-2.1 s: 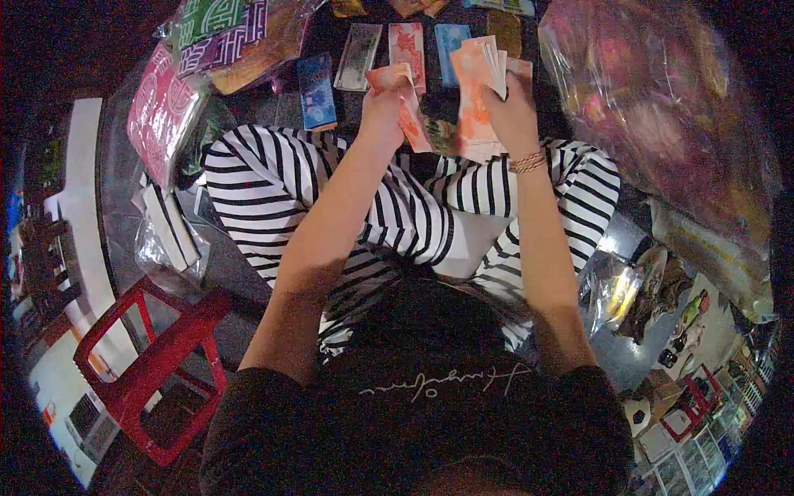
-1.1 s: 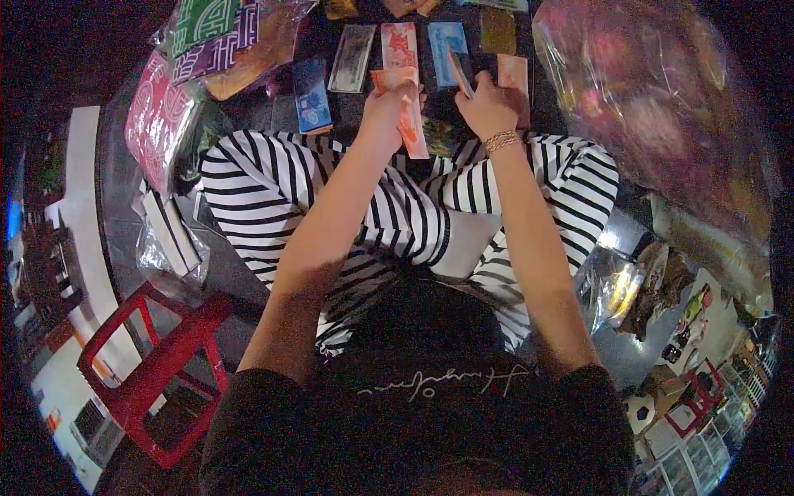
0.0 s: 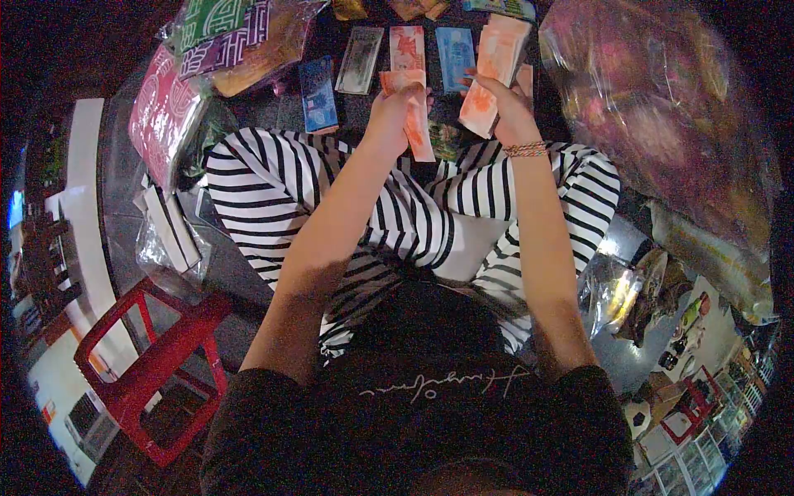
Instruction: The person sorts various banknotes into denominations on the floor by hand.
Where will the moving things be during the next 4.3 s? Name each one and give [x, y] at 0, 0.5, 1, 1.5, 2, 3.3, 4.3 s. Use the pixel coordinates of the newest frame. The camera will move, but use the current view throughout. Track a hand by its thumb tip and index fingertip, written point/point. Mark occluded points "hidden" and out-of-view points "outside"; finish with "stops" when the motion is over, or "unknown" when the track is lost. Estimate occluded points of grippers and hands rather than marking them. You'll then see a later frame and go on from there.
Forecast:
stack of orange banknotes: [493, 77] [503, 75] [512, 44] [512, 45] [514, 54] [506, 48] [449, 101]
left hand: [417, 86]/[416, 79] [418, 89]/[417, 82] [422, 91]/[421, 85] [430, 89]/[428, 85] [427, 92]/[428, 87] [433, 93]/[432, 85] [425, 91]/[423, 74]
right hand: [477, 78]/[474, 68] [481, 72]/[489, 61] [493, 52]/[508, 45] [490, 56]/[506, 47] [502, 53]/[533, 38] [481, 62]/[490, 66] [441, 104]/[437, 88]

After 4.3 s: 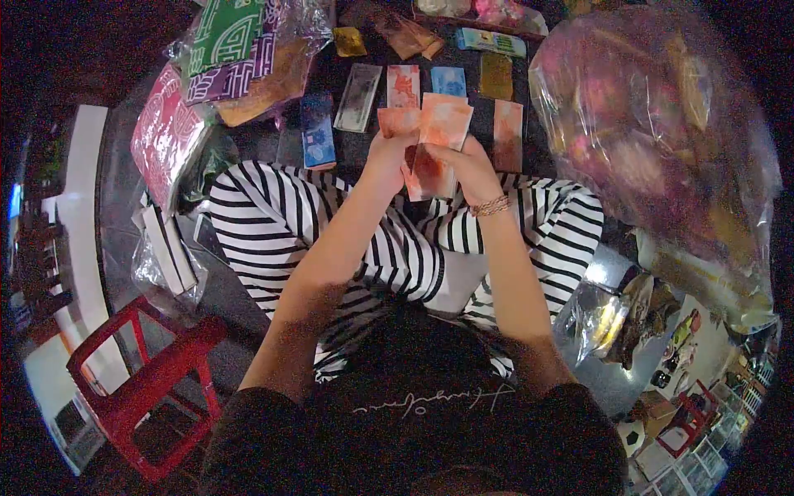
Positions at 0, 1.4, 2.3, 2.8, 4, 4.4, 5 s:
right hand: [434, 147]/[431, 131] [434, 153]/[431, 140] [435, 150]/[430, 139] [445, 143]/[442, 133] [451, 136]/[446, 123] [444, 138]/[442, 125] [447, 135]/[449, 120]

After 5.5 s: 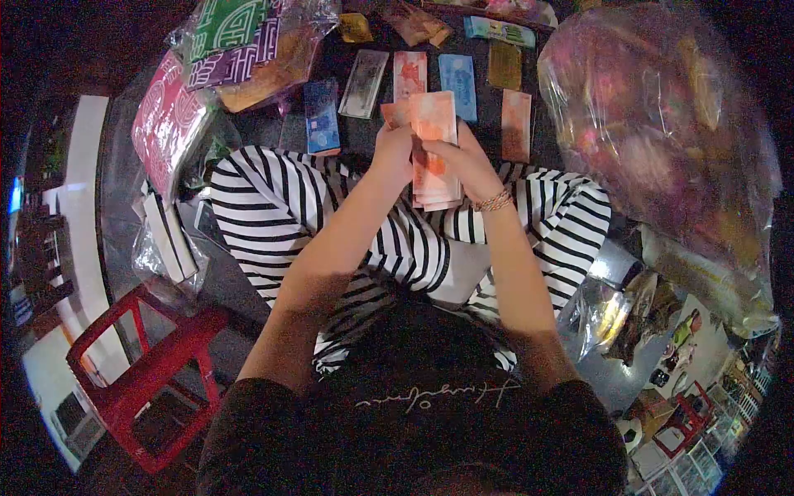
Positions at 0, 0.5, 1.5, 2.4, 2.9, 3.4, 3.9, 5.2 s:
folded bunch of orange banknotes: [399, 124] [400, 123] [415, 134] [416, 136] [418, 139] [423, 139] stops
stack of orange banknotes: [435, 149] [439, 145] [463, 131] [456, 134] [470, 124] [480, 122] [477, 123] [463, 125]
left hand: [417, 121]/[419, 110] [415, 117]/[419, 108] [419, 108]/[423, 104] [429, 113]/[427, 102] [439, 120]/[440, 113] [443, 123]/[437, 113] [443, 125]/[437, 109] [440, 118]/[443, 103]
right hand: [430, 142]/[433, 117] [434, 139]/[433, 114] [458, 129]/[457, 115] [452, 133]/[448, 115] [471, 119]/[475, 103] [479, 119]/[487, 101] [481, 115]/[481, 98] [465, 118]/[469, 102]

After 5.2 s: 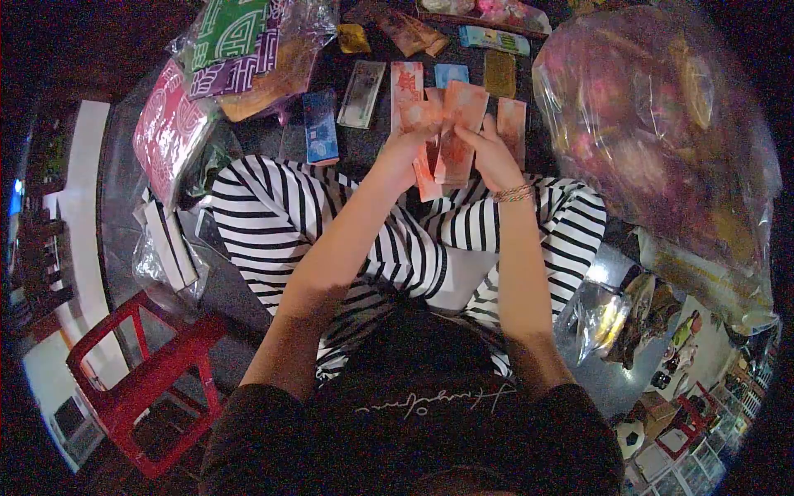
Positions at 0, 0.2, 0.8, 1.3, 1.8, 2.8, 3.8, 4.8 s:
stack of orange banknotes: [459, 134] [457, 136] [456, 137] [463, 136] [460, 142] [472, 148] [458, 149] [463, 140]
left hand: [436, 127]/[439, 112] [432, 125]/[437, 116] [433, 118]/[437, 112] [431, 113]/[435, 109] [437, 113]/[438, 113] [442, 119]/[437, 112] [429, 131]/[429, 116] [413, 123]/[415, 114]
right hand: [460, 127]/[464, 111] [461, 127]/[459, 119] [461, 125]/[458, 113] [468, 126]/[462, 114] [462, 130]/[459, 108] [473, 138]/[469, 120] [459, 144]/[454, 128] [461, 141]/[461, 131]

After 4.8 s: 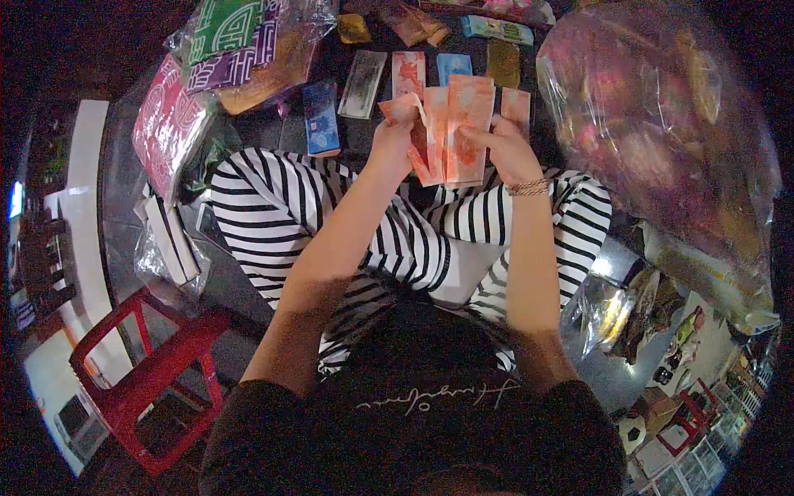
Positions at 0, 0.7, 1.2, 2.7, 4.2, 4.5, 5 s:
stack of orange banknotes: [466, 130] [456, 139] [457, 138] [450, 137] [463, 125] [454, 133] [457, 135]
right hand: [464, 131]/[464, 121] [451, 131]/[450, 117] [464, 132]/[460, 111] [452, 135]/[446, 124] [468, 126]/[464, 110] [455, 130]/[447, 119] [451, 123]/[452, 111]

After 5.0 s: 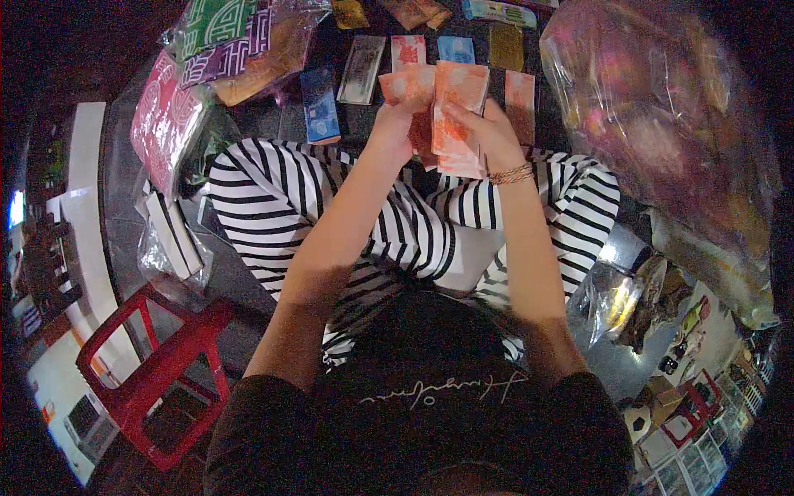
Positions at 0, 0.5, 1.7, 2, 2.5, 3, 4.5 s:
folded bunch of orange banknotes: [417, 112] [423, 118] [410, 120] [416, 122] [419, 125] [420, 127] [426, 123]
stack of orange banknotes: [460, 119] [476, 113] [499, 106] [496, 98] [495, 95] [494, 82] [470, 118]
left hand: [428, 92]/[427, 85] [434, 96]/[436, 89] [423, 91]/[423, 87] [426, 92]/[426, 89] [432, 96]/[430, 92] [430, 97]/[433, 95] [454, 103]/[451, 86]
right hand: [454, 107]/[455, 94] [472, 99]/[467, 91] [501, 92]/[512, 79] [496, 96]/[510, 83] [493, 100]/[506, 94] [492, 102]/[507, 89] [473, 120]/[457, 117]

